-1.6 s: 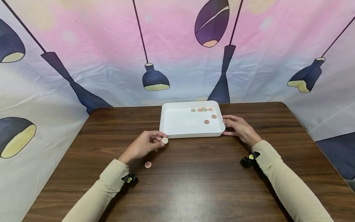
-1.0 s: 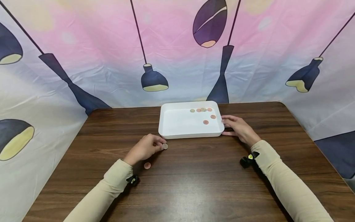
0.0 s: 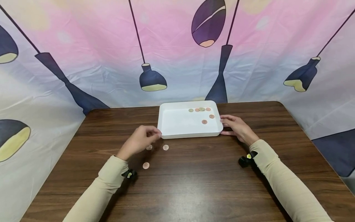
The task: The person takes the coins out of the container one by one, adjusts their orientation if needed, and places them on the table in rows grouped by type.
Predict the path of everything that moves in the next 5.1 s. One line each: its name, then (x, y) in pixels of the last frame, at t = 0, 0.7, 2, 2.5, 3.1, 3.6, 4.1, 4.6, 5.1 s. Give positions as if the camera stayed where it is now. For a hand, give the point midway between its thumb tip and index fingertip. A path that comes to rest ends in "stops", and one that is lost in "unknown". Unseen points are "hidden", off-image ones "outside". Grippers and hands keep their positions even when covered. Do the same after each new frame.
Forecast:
gold coin: (191, 110) (191, 110) (191, 110) (191, 112) (186, 119) stops
left hand: (156, 136) (151, 120) (184, 113) (183, 116) (178, 121) (182, 119) stops

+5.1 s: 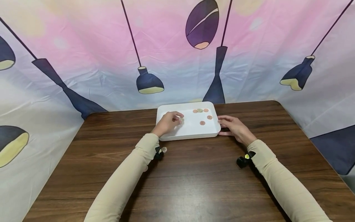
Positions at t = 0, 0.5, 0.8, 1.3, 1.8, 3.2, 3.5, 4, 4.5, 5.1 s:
gold coin: (181, 120) (176, 120) (169, 124) (162, 137) (170, 146) (180, 150) stops
left hand: (178, 119) (173, 120) (166, 124) (159, 139) (167, 147) (173, 150) (172, 143) (149, 119) (152, 123) (152, 124)
right hand: (213, 119) (213, 119) (213, 119) (213, 119) (213, 119) (213, 119) (213, 119) (213, 119) (214, 119) (197, 113)

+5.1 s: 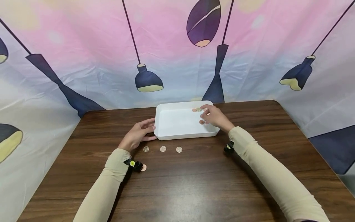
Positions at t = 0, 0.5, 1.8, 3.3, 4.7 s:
gold coin: (198, 109) hidden (187, 120) (188, 119) (198, 124)
right hand: (197, 112) (193, 112) (183, 121) (180, 120) (194, 125)

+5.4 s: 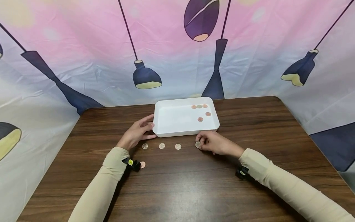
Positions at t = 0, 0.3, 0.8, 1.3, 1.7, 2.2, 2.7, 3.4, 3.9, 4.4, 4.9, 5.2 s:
copper coin: (200, 120) (200, 120) (200, 120) (200, 120) (200, 120) (193, 119) (184, 117) (184, 117) (184, 116) (185, 117) (186, 115) (189, 115)
right hand: (195, 146) (192, 147) (191, 146) (195, 121) (195, 118) (190, 122) (182, 119) (179, 118) (178, 118) (180, 117) (181, 115) (184, 116)

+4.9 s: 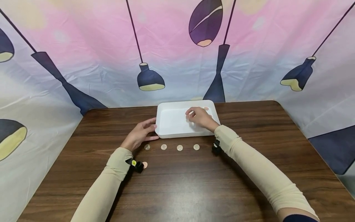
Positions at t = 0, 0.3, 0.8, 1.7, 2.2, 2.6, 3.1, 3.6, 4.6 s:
copper coin: (189, 117) (191, 117) (183, 136) (164, 160) stops
copper coin: (209, 116) (209, 116) (209, 116) (209, 116) (209, 116) (209, 116) (209, 116) (204, 117) (193, 118)
right hand: (183, 117) (186, 118) (179, 138) (159, 161) (159, 162) (158, 161) (173, 132) (193, 121) (189, 121)

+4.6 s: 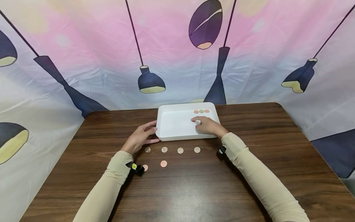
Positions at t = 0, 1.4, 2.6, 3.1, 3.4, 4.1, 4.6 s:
copper coin: (194, 120) (186, 121) (187, 126) (187, 130) (183, 146) (180, 163) (180, 165)
right hand: (189, 123) (181, 122) (184, 125) (184, 129) (180, 146) (178, 163) (178, 164)

